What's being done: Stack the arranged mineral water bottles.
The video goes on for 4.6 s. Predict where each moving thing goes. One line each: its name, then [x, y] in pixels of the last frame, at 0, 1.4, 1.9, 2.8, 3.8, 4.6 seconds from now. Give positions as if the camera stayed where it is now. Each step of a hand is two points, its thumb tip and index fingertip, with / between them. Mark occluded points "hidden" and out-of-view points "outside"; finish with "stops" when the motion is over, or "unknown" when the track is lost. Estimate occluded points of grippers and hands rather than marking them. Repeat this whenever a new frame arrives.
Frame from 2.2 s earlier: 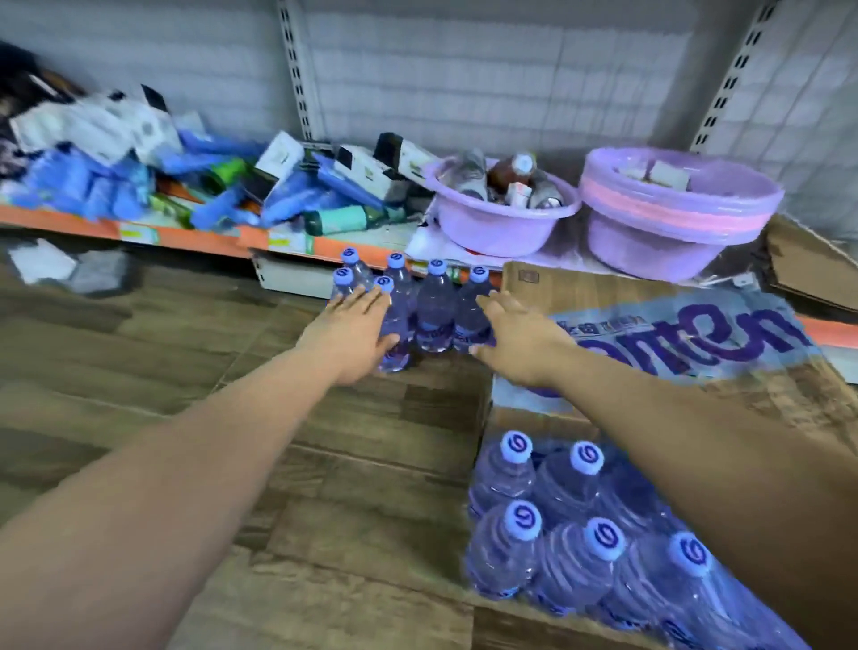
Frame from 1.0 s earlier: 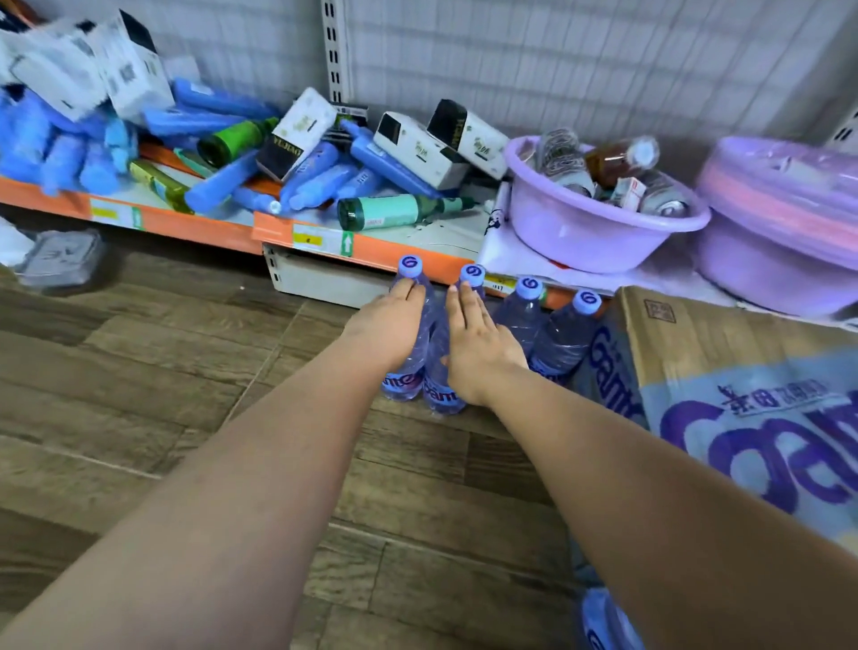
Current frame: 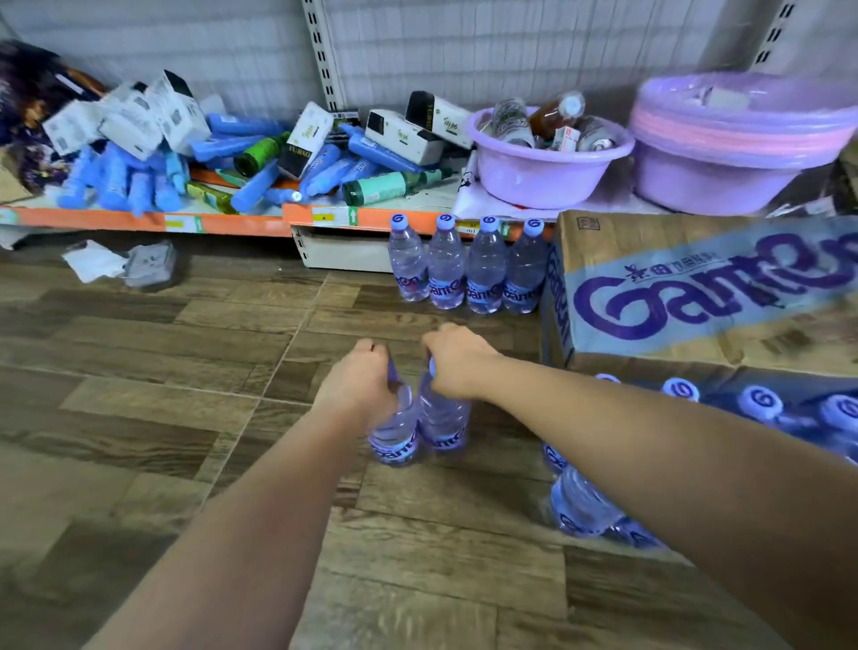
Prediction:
clear Ganten water bottle: [393, 422] [607, 567] [599, 571] stops
clear Ganten water bottle: [444, 409] [679, 578] [688, 581] stops
clear Ganten water bottle: [487, 267] [487, 267] [487, 267] [487, 267] [490, 274] [449, 380]
clear Ganten water bottle: [527, 267] [527, 267] [527, 267] [527, 267] [520, 254] [486, 350]
left hand: [400, 380]/[383, 368] [640, 564]/[636, 520] [588, 390]/[550, 357] [476, 291]/[452, 247] [476, 249]/[485, 235] [452, 334]/[447, 315]
right hand: [435, 375]/[430, 356] [712, 575]/[692, 536] [624, 390]/[616, 361] [501, 264]/[506, 222] [517, 246]/[515, 230] [478, 315]/[482, 300]

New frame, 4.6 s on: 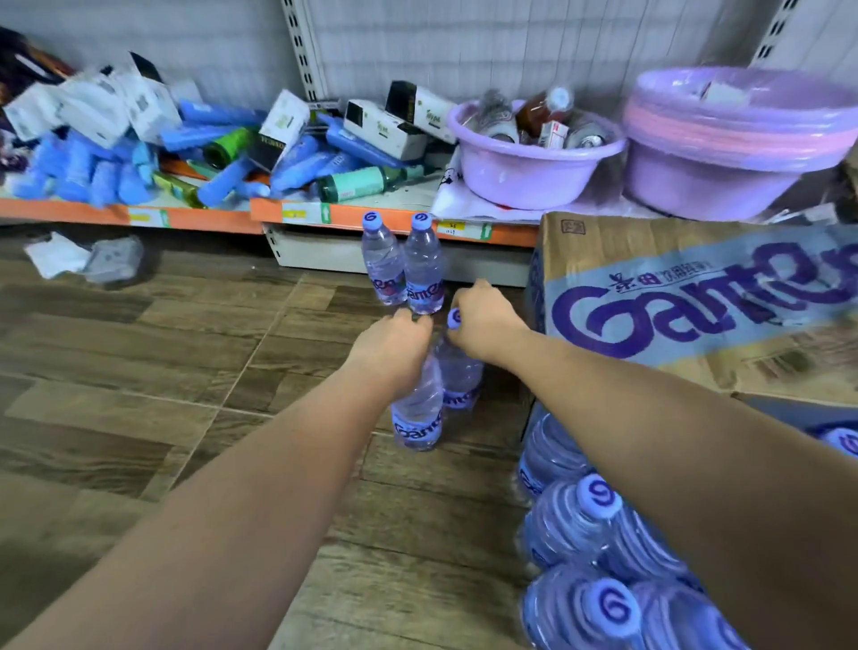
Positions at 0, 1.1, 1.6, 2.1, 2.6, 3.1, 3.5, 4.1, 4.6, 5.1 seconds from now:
clear Ganten water bottle: [418, 395] outside [852, 582] [725, 613] [709, 616] [737, 631] stops
clear Ganten water bottle: [459, 365] outside outside outside outside outside stops
clear Ganten water bottle: [383, 260] [383, 260] [383, 260] [383, 260] [383, 260] [383, 260] [383, 260] [383, 260] [375, 273] [347, 322]
clear Ganten water bottle: [424, 265] [424, 265] [424, 265] [424, 265] [424, 265] [424, 265] [424, 265] [424, 265] [408, 279] [438, 326]
left hand: [418, 347]/[415, 326] outside outside outside/[853, 639] outside/[824, 624] [793, 460]/[768, 460] [509, 296]/[460, 223] [372, 229]/[371, 180] [357, 246]/[366, 233] [343, 272]/[350, 256]
right hand: [449, 326]/[455, 310] outside outside outside outside [786, 423]/[799, 425] [587, 251]/[596, 215] [412, 240]/[415, 203] [394, 250]/[399, 241] [418, 280]/[425, 260]

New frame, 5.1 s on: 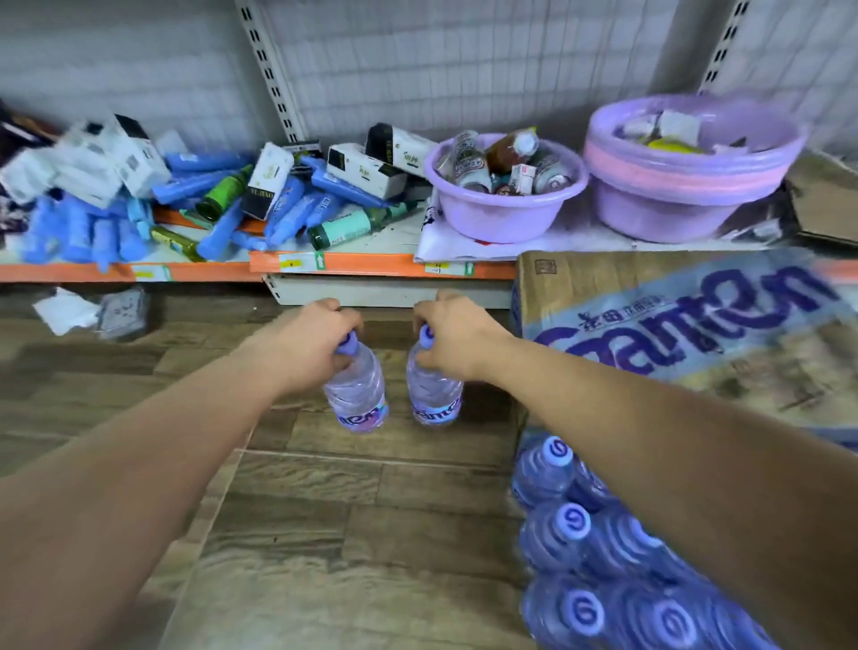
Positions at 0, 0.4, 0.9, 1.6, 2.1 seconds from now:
clear Ganten water bottle: [355, 386] [504, 444] outside outside outside
clear Ganten water bottle: [434, 381] [674, 434] outside outside outside
left hand: [350, 356]/[354, 337] [539, 403]/[519, 343] outside outside outside
right hand: [414, 355]/[418, 334] [730, 365]/[686, 312] unknown

